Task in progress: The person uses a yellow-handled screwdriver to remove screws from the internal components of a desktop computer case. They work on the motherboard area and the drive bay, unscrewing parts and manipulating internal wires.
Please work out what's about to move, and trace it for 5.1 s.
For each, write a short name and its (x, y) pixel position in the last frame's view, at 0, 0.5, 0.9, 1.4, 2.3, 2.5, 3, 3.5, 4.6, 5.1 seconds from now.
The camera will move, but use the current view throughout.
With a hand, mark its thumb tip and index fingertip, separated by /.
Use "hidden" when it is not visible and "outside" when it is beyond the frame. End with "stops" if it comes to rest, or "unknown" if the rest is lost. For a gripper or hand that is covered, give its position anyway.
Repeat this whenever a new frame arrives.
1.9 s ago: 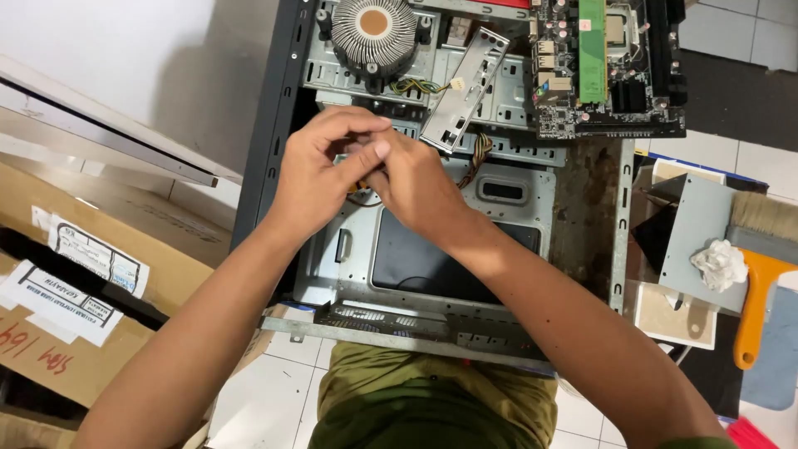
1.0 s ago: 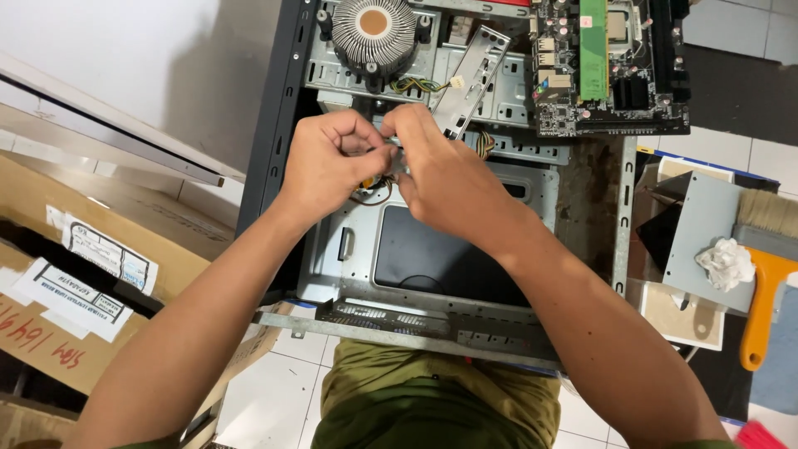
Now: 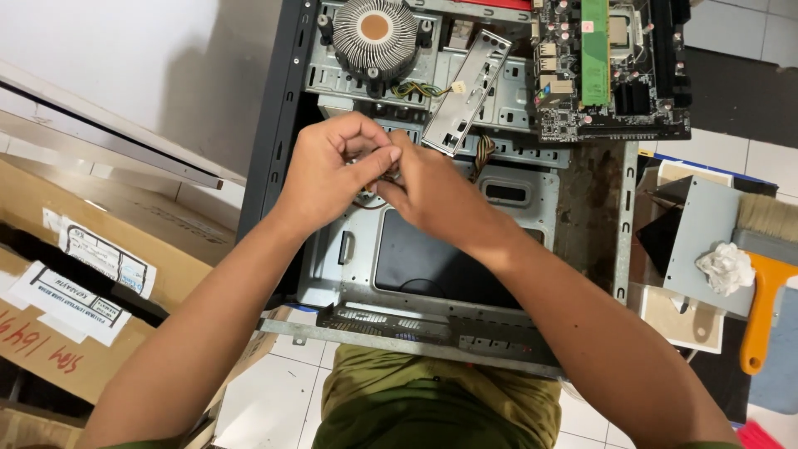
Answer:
yellow and black pliers: (374, 178) (371, 152) (362, 154) (384, 168) (360, 153) (361, 153) (364, 158) (364, 157) (391, 196) (418, 192)
left hand: (393, 154)/(391, 150) (389, 153)/(389, 135) (378, 147)/(375, 140) (403, 176)/(398, 170) (373, 149)/(371, 142) (374, 149)/(371, 146) (374, 152)/(380, 154) (365, 159)/(381, 153) (370, 145)/(380, 145) (415, 157)/(422, 163)
right hand: (372, 186)/(386, 162) (379, 167)/(376, 136) (381, 166)/(373, 142) (396, 190)/(386, 149) (385, 175)/(373, 143) (384, 182)/(378, 150) (385, 182)/(384, 152) (379, 178)/(379, 150) (397, 176)/(406, 128) (430, 174)/(437, 169)

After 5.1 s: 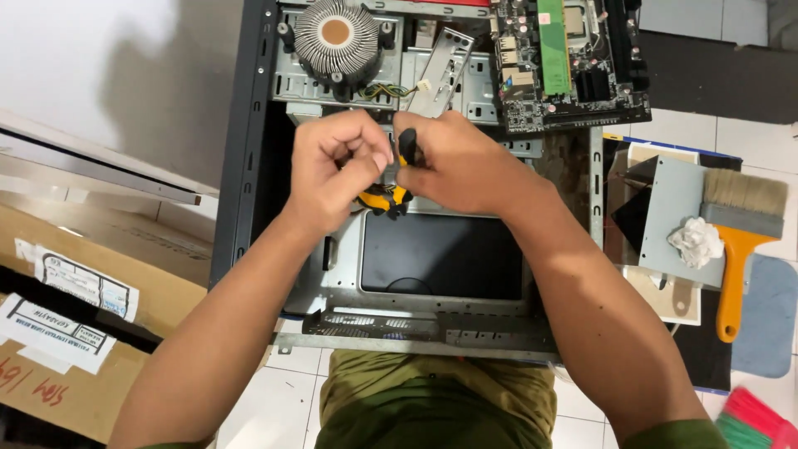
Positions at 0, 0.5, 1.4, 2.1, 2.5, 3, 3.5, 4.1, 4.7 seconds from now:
yellow and black pliers: (390, 191) (403, 188) (404, 194) (404, 180) (412, 167) (410, 189) (405, 162) (403, 180) (404, 179)
left hand: (383, 156)/(390, 162) (404, 171)/(409, 177) (410, 176)/(409, 180) (410, 156)/(402, 145) (416, 167)/(417, 157) (421, 175)/(424, 161) (413, 160)/(416, 156) (380, 168)/(395, 140) (379, 164)/(402, 134)
right hand: (401, 173)/(408, 167) (410, 174)/(412, 172) (412, 182)/(411, 173) (424, 181)/(410, 154) (435, 191)/(423, 155) (440, 198)/(427, 157) (425, 188)/(422, 155) (409, 169)/(397, 129) (419, 166)/(408, 136)

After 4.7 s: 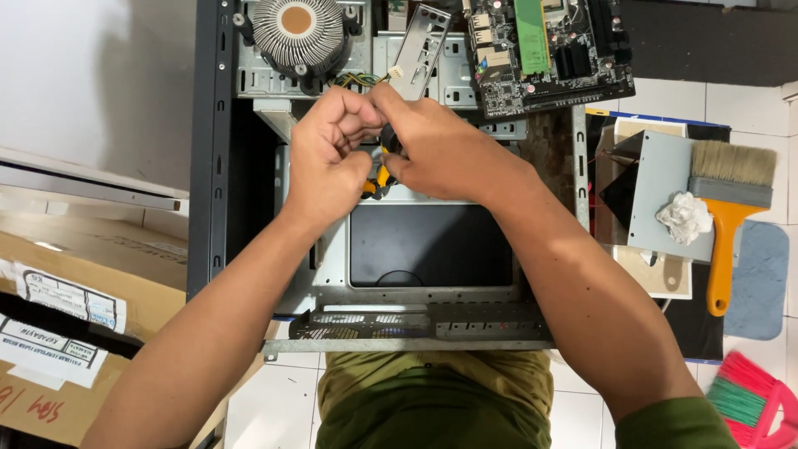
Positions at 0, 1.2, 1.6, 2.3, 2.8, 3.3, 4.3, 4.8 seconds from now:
yellow and black pliers: (380, 175) (382, 179) (385, 183) (390, 186) (379, 191) (356, 177) (381, 184) (379, 182)
left hand: (354, 161)/(374, 127) (355, 169)/(372, 147) (369, 147)/(385, 155) (368, 161)/(385, 122) (339, 150)/(351, 132) (394, 228)/(354, 164) (377, 197)/(357, 199) (378, 201)/(362, 200)
right hand: (395, 160)/(381, 129) (394, 174)/(390, 137) (401, 187)/(392, 147) (397, 195)/(380, 155) (390, 189)/(391, 189) (364, 194)/(346, 168) (429, 161)/(410, 176) (426, 154)/(404, 167)

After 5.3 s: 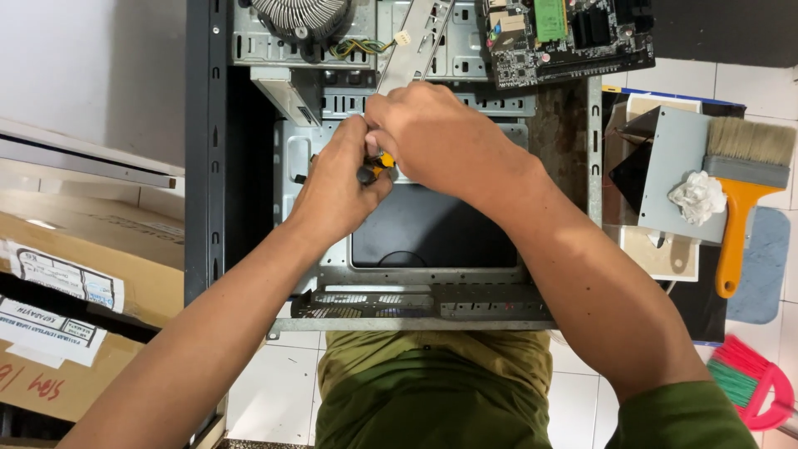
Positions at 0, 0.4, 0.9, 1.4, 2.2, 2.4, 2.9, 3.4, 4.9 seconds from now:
yellow and black pliers: (380, 165) (377, 169) (366, 166) (357, 155) (378, 146) (377, 143) (372, 146) (375, 152) (369, 143)
left hand: (382, 179)/(368, 155) (384, 180)/(371, 109) (384, 179)/(389, 154) (389, 175)/(388, 135) (406, 192)/(393, 114) (388, 186)/(387, 128) (388, 171)/(383, 135) (378, 159)/(381, 152) (374, 158)/(388, 133)
right hand: (377, 136)/(395, 139) (350, 211)/(374, 141) (348, 188)/(387, 152) (349, 160)/(385, 132) (382, 183)/(341, 102) (395, 162)/(345, 104) (401, 153)/(339, 105) (398, 163)/(410, 158) (373, 167)/(353, 131)

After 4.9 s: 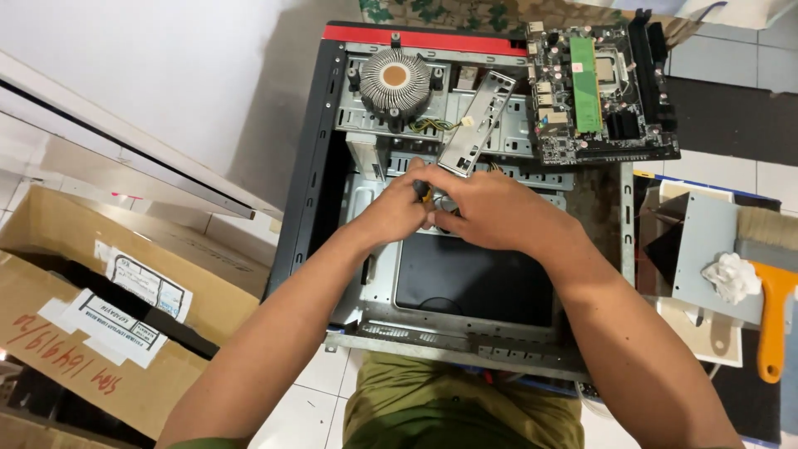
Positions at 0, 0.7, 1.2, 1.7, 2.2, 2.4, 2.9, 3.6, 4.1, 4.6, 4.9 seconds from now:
yellow and black pliers: (428, 197) (423, 199) (431, 195) (439, 192) (426, 209) (433, 207) (460, 219) (485, 223) (485, 221) (486, 226) (477, 230)
left hand: (427, 211)/(442, 192) (473, 258)/(438, 195) (448, 238)/(429, 172) (445, 227)/(447, 172) (439, 216)/(452, 196) (441, 219)/(453, 200) (451, 225)/(475, 207) (487, 241)/(493, 234) (479, 238)/(487, 235) (481, 243)/(497, 209) (480, 244)/(488, 221)
right hand: (434, 215)/(420, 186) (411, 215)/(414, 187) (404, 198)/(428, 182) (400, 227)/(437, 167) (405, 221)/(448, 181) (418, 228)/(446, 183) (490, 192)/(493, 178) (508, 191)/(517, 190) (506, 196)/(515, 191) (508, 197)/(516, 195) (494, 207)/(501, 208)

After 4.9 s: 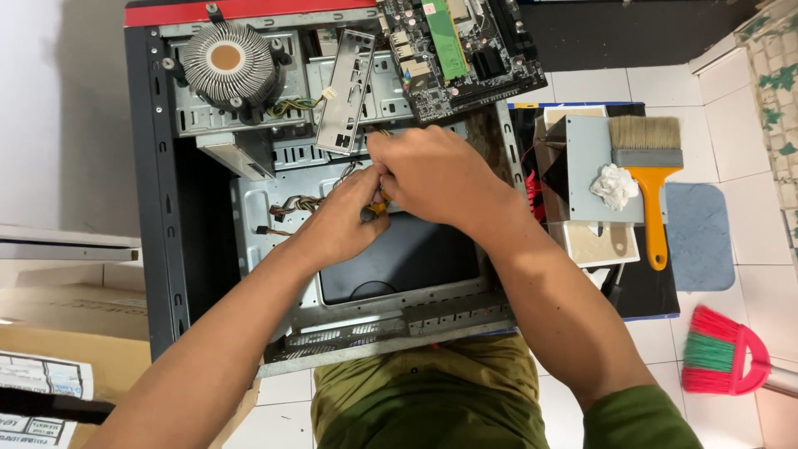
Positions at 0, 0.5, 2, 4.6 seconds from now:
left hand: (386, 219)/(388, 193) (384, 214)/(397, 186) (384, 198)/(397, 173) unknown
right hand: (385, 179)/(393, 178) (380, 215)/(352, 166) (356, 168)/(391, 168) (360, 171)/(380, 147)

